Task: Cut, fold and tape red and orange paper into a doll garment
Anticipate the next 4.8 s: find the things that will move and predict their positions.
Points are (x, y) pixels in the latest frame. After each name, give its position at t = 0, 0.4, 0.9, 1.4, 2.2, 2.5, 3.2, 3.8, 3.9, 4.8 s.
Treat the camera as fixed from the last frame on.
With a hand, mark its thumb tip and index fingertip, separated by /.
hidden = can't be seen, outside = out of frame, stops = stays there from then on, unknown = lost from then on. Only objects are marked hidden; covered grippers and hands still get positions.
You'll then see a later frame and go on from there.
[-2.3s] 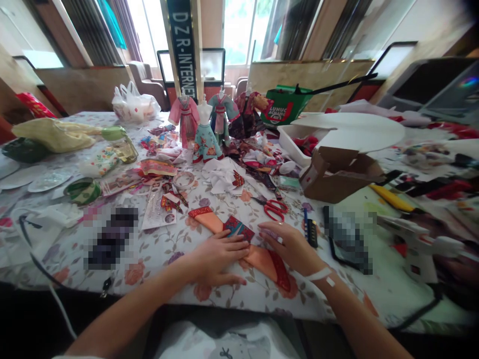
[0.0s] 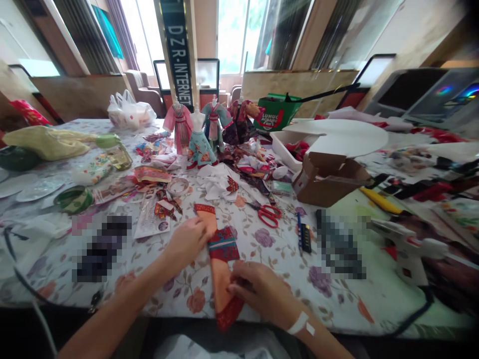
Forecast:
red and orange paper doll garment: (223, 245) (224, 256) (228, 254) (225, 255) (223, 249) (222, 249) (223, 248) (225, 248) (225, 247) (220, 250)
left hand: (211, 230)/(210, 227) (222, 247)/(230, 232) (216, 274)/(205, 264) (206, 253)/(205, 248) (178, 237)/(181, 227) (172, 257)/(183, 243) (178, 240)/(182, 237) (215, 254)/(223, 246) (214, 254)/(221, 245) (214, 236)/(213, 238)
right hand: (233, 285)/(235, 288) (236, 213)/(234, 207) (230, 215)/(231, 208) (252, 226)/(254, 208) (280, 249)/(276, 242) (265, 255)/(257, 241) (267, 247)/(259, 245) (235, 250)/(228, 249) (231, 247)/(226, 247) (220, 244)/(215, 238)

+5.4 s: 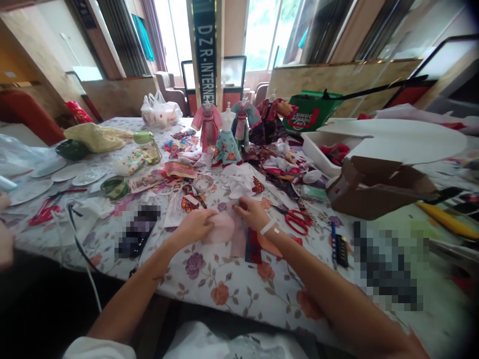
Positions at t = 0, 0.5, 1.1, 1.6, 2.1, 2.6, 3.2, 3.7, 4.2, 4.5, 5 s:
red and orange paper doll garment: (240, 240) (241, 240) (249, 252) (257, 254) (268, 258) (277, 254) (267, 250) (242, 239) stops
left hand: (213, 225)/(219, 214) (213, 223)/(213, 204) (210, 231)/(219, 222) (240, 241)/(246, 242) (246, 253)/(261, 253) (264, 257)/(276, 244) (255, 230)/(261, 217) (241, 253)/(241, 225) (233, 255)/(239, 222) (235, 258)/(241, 225) (236, 255)/(240, 230)
right hand: (236, 207)/(240, 212) (264, 234)/(264, 230) (281, 253)/(283, 252) (291, 249)/(286, 247) (283, 261)/(275, 253) (282, 267)/(279, 253) (291, 228)/(288, 225) (250, 255)/(249, 224) (243, 256)/(243, 222) (243, 257)/(241, 224) (268, 243)/(264, 222)

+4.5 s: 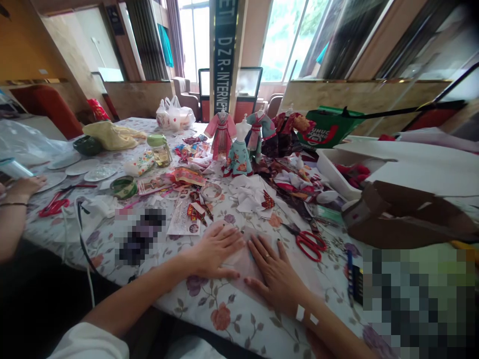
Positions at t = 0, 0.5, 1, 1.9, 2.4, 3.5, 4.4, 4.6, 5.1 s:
red and orange paper doll garment: (245, 258) (245, 258) (260, 271) (259, 250) (254, 249) (250, 254) stops
roll of white tape: (213, 192) (213, 192) (213, 192) (213, 192) (213, 192) (213, 192) (219, 190) (265, 222) (274, 229)
left hand: (239, 279)/(248, 242) (240, 277)/(247, 248) (238, 295)/(239, 281) (249, 241)/(250, 239) (273, 324)/(280, 274) (229, 271)/(238, 244) (224, 194)/(225, 195) (252, 220)/(252, 223) (256, 233)/(261, 226)
right hand: (246, 278)/(247, 241) (276, 267)/(273, 243) (309, 315)/(300, 301) (307, 270)/(302, 277) (310, 273)/(308, 277) (281, 317)/(280, 274) (287, 232)/(281, 221) (283, 231)/(280, 209) (274, 248)/(269, 247)

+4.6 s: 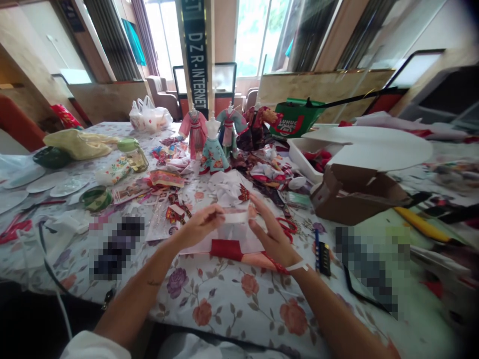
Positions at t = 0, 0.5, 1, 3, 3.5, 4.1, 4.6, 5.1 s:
red-handled scissors: (286, 226) (286, 226) (286, 226) hidden (277, 222) (255, 244) (257, 242) (254, 245)
roll of white tape: (235, 214) (245, 220) (243, 222) (220, 199) (223, 199) (237, 208) (242, 208) (241, 210)
left hand: (223, 214)/(224, 217) (229, 226)/(233, 219) (230, 226)/(225, 228) (214, 217)/(214, 219) (218, 222)/(215, 225) (226, 239)/(223, 239) (224, 236)/(221, 236) (224, 235)/(220, 236)
right hand: (251, 220)/(248, 200) (246, 238)/(241, 237) (244, 240)/(239, 240) unknown

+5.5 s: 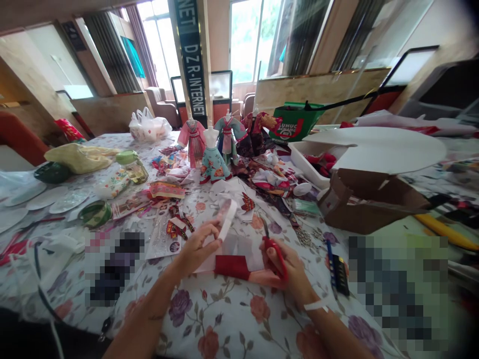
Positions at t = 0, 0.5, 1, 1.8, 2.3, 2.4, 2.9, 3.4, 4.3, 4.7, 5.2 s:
red-handled scissors: (272, 254) (270, 256) (272, 258) (267, 259) (261, 265) (260, 264) (262, 266) stops
roll of white tape: (225, 216) (199, 206) (193, 203) stops
small strip of white tape: hidden (210, 208) (254, 250) (242, 244) (240, 216) (243, 221) (246, 226) stops
left hand: (220, 240)/(218, 242) (211, 221)/(210, 224) (252, 258)/(249, 261) (242, 246)/(240, 246) (244, 222)/(240, 218) (247, 225)/(243, 222) (249, 230)/(246, 227) (250, 230)/(247, 228) (248, 228)/(244, 228) (249, 229)/(246, 229) (251, 233)/(249, 231)
right hand: (265, 246)/(262, 253) (254, 249)/(260, 257) (257, 254)/(258, 258) (252, 253)/(250, 252) (248, 253)/(252, 273) (248, 254)/(252, 273) (249, 255)/(255, 274) (251, 253)/(258, 277) stops

